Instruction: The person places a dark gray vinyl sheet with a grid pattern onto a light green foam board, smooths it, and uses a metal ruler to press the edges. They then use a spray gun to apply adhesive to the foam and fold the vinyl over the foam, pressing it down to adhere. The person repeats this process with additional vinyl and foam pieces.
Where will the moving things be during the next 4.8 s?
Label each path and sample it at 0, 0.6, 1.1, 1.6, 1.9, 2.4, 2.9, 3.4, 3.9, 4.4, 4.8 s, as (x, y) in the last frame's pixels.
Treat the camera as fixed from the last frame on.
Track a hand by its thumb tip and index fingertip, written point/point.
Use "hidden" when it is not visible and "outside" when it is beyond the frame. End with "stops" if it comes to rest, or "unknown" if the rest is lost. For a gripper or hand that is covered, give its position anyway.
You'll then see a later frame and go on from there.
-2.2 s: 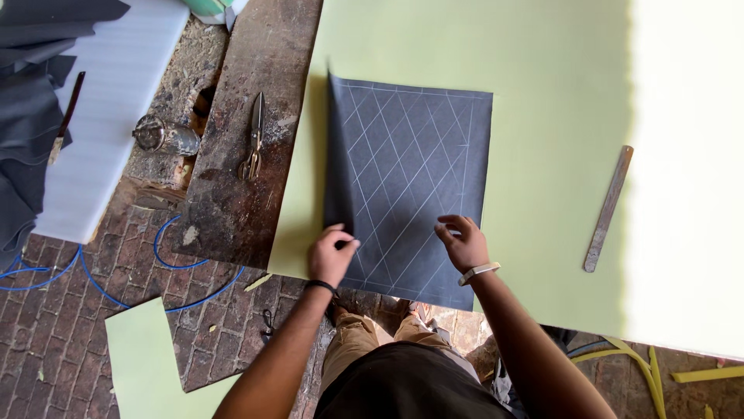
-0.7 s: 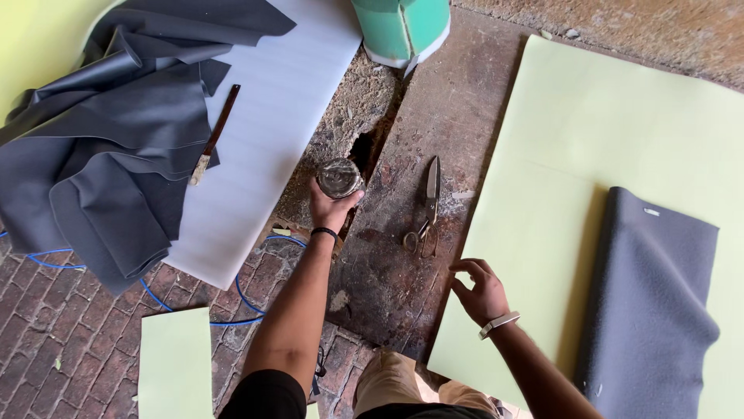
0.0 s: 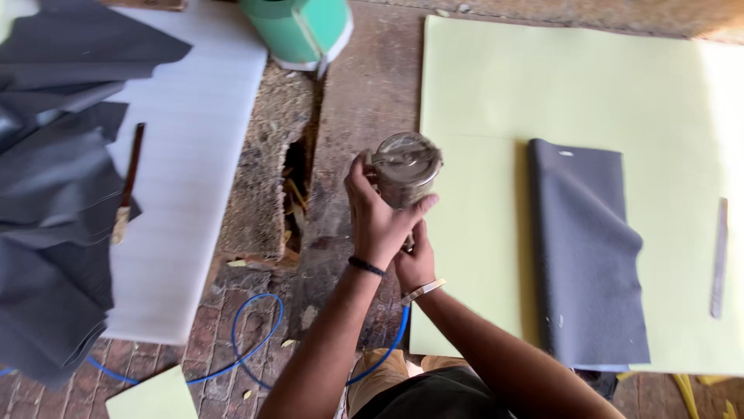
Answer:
metal spray gun: (405, 180) (646, 172) (629, 171) (556, 333) (575, 351) (578, 297) (642, 245) (576, 201) (334, 181) (317, 179) (324, 176)
blue air hose: (378, 361) (503, 380) (534, 412) outside outside outside outside (435, 406) (226, 349) stops
left hand: (433, 200)/(363, 161) (500, 387)/(480, 387) outside outside outside outside outside (466, 397)/(448, 388) (340, 270)/(327, 251) (317, 244)/(309, 233) (363, 228)/(360, 221)
right hand: (390, 235)/(414, 206) (594, 218)/(590, 210) (578, 215)/(574, 209) (553, 358)/(532, 338) (588, 376)/(558, 348) (581, 342)/(558, 310) (625, 298)/(610, 270) (546, 256)/(545, 228) (328, 246)/(337, 209) (448, 253)/(446, 244) (625, 266)/(644, 258)

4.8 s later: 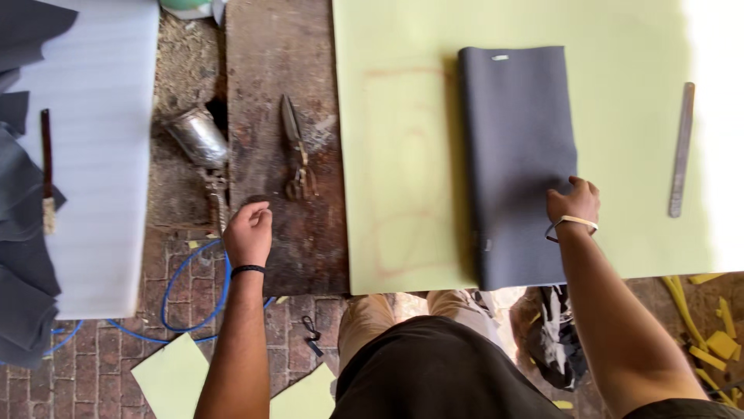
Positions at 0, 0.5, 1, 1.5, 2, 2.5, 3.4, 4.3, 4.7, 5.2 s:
dark gray vinyl sheet with grid pattern: (520, 165) (520, 165) (520, 165) (520, 165) (520, 165) (520, 165) (525, 173) (535, 181) (518, 184) (477, 215)
small white chalk piece: (500, 58) (500, 58) (504, 82) hidden hidden hidden hidden hidden hidden hidden
left hand: (268, 208)/(265, 201) (502, 239)/(504, 234) (550, 280)/(542, 257) (545, 281)/(537, 258) (542, 278)/(541, 258) (556, 296)/(558, 260) (556, 277)/(545, 274) (577, 273)/(550, 267) (518, 263)/(527, 254) (365, 311)/(360, 312)
right hand: (549, 192)/(567, 181) (548, 212)/(558, 206) (491, 120)/(499, 86) (598, 126)/(636, 98) (568, 192)/(577, 191) (623, 170)/(623, 167) (595, 198)/(603, 198) (596, 190)/(581, 211) (538, 156)/(531, 158) (475, 158)/(469, 162)

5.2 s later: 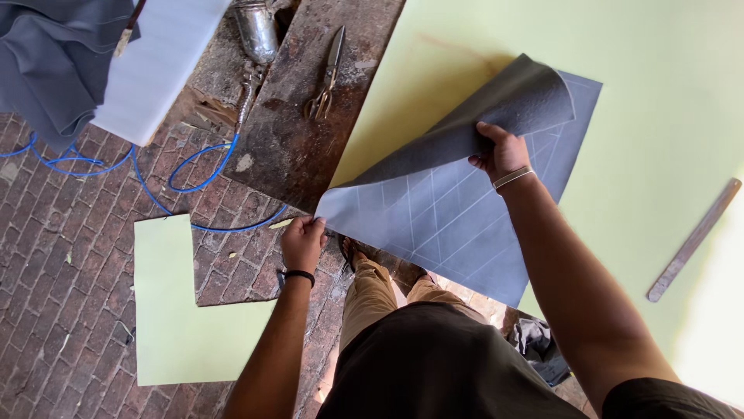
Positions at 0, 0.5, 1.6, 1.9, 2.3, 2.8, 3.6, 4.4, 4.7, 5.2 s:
dark gray vinyl sheet with grid pattern: (465, 186) (462, 172) (479, 108) (479, 108) (479, 108) (479, 108) (463, 124) (388, 115) (399, 113) (395, 111)
metal spray gun: (257, 44) (257, 44) (257, 44) (257, 44) (257, 44) (257, 44) (257, 44) (257, 44) (257, 44) (251, 6)
left hand: (323, 220)/(319, 219) (469, 231)/(466, 195) (460, 78)/(474, 46) (456, 48)/(461, 13) (460, 41)/(462, 8) (452, 130)/(460, 93) (458, 166)/(463, 129) (296, 164)/(302, 161) (277, 104)/(257, 83) (269, 23)/outside
right hand: (483, 122)/(478, 128) (425, 124)/(417, 132) (423, 67)/(436, 56) (463, 58)/(494, 37) (494, 48)/(530, 32) (435, 182)/(464, 163) (523, 251)/(546, 251) (336, 178)/(341, 167) (333, 161)/(337, 156) (309, 124)/(319, 121)

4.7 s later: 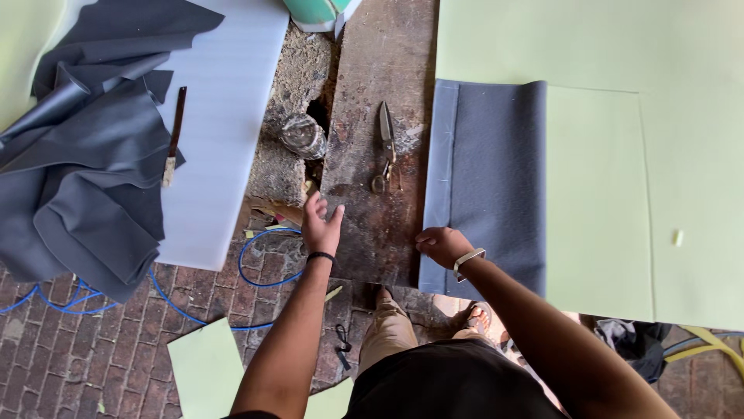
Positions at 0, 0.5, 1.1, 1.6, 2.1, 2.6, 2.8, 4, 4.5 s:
metal spray gun: (303, 136) (302, 127) (435, 106) (692, 108) (741, 101) (743, 256) (712, 333) (655, 266) (449, 141)
blue air hose: (250, 280) (250, 280) (250, 280) (469, 280) (456, 262) (467, 289) (459, 310) (448, 322) (296, 253)
left hand: (344, 208)/(318, 194) (324, 138)/(274, 108) (453, 117)/(399, 52) (467, 284)/(457, 292) (465, 262)/(455, 266) (479, 276)/(474, 269) (472, 292)/(471, 280) (451, 305)/(455, 288) (399, 250)/(399, 217)
right hand: (422, 247)/(420, 241) (398, 220)/(401, 214) (408, 169)/(437, 148) (619, 146)/(622, 150) (663, 136)/(663, 139) (665, 278)/(668, 276) (630, 337)/(627, 339) (601, 294)/(613, 288) (403, 195)/(430, 173)

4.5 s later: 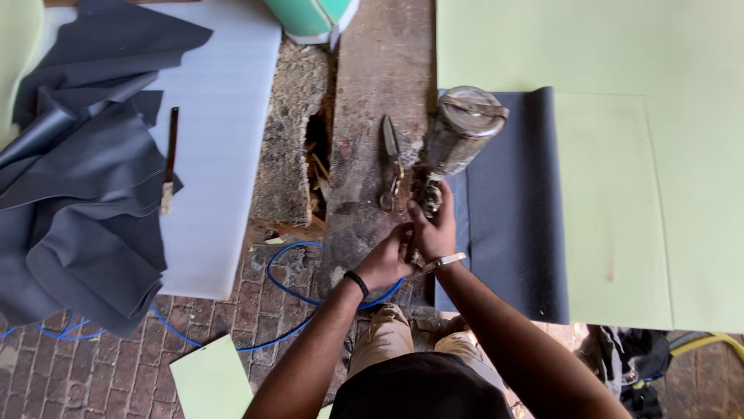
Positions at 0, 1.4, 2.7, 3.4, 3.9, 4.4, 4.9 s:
dark gray vinyl sheet with grid pattern: (509, 207) (509, 207) (541, 205) (541, 201) (525, 205) (526, 176) (524, 181)
metal spray gun: (456, 145) (319, 144) (295, 139) stops
left hand: (413, 262)/(409, 226) (319, 208)/(314, 211) (610, 299)/(603, 265) (603, 268)/(612, 238) (531, 152)/(518, 142) (589, 95)/(572, 78) (533, 107)/(528, 81)
right hand: (414, 206)/(440, 181) (445, 261)/(464, 244) (675, 303)/(707, 302) (633, 285)/(653, 268) (561, 247)/(570, 209) (535, 143)/(536, 121) (589, 80)/(627, 67)

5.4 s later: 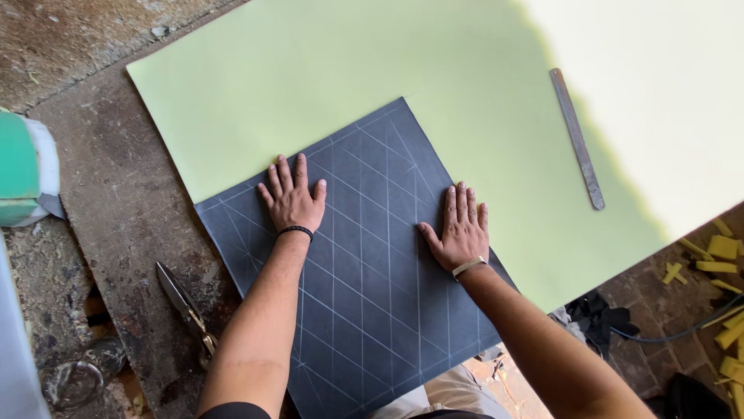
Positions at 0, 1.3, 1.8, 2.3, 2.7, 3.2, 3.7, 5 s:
dark gray vinyl sheet with grid pattern: (360, 262) (360, 262) (360, 262) (360, 262) (360, 262) (360, 262) (385, 282) outside
square light green foam piece: hidden hidden hidden hidden hidden hidden (382, 293) outside
left hand: (320, 183)/(296, 156) (390, 315)/(371, 282) (329, 285)/(305, 257) (262, 210)/(228, 186) (268, 224)/(230, 205) (306, 338)/(265, 318) (324, 364)/(329, 356) outside
right hand: (421, 222)/(453, 187) (456, 309)/(495, 270) (405, 252)/(422, 207) (357, 160)/(372, 116) (372, 182)/(393, 140) (448, 315)/(488, 286) (451, 387)/(436, 369) outside

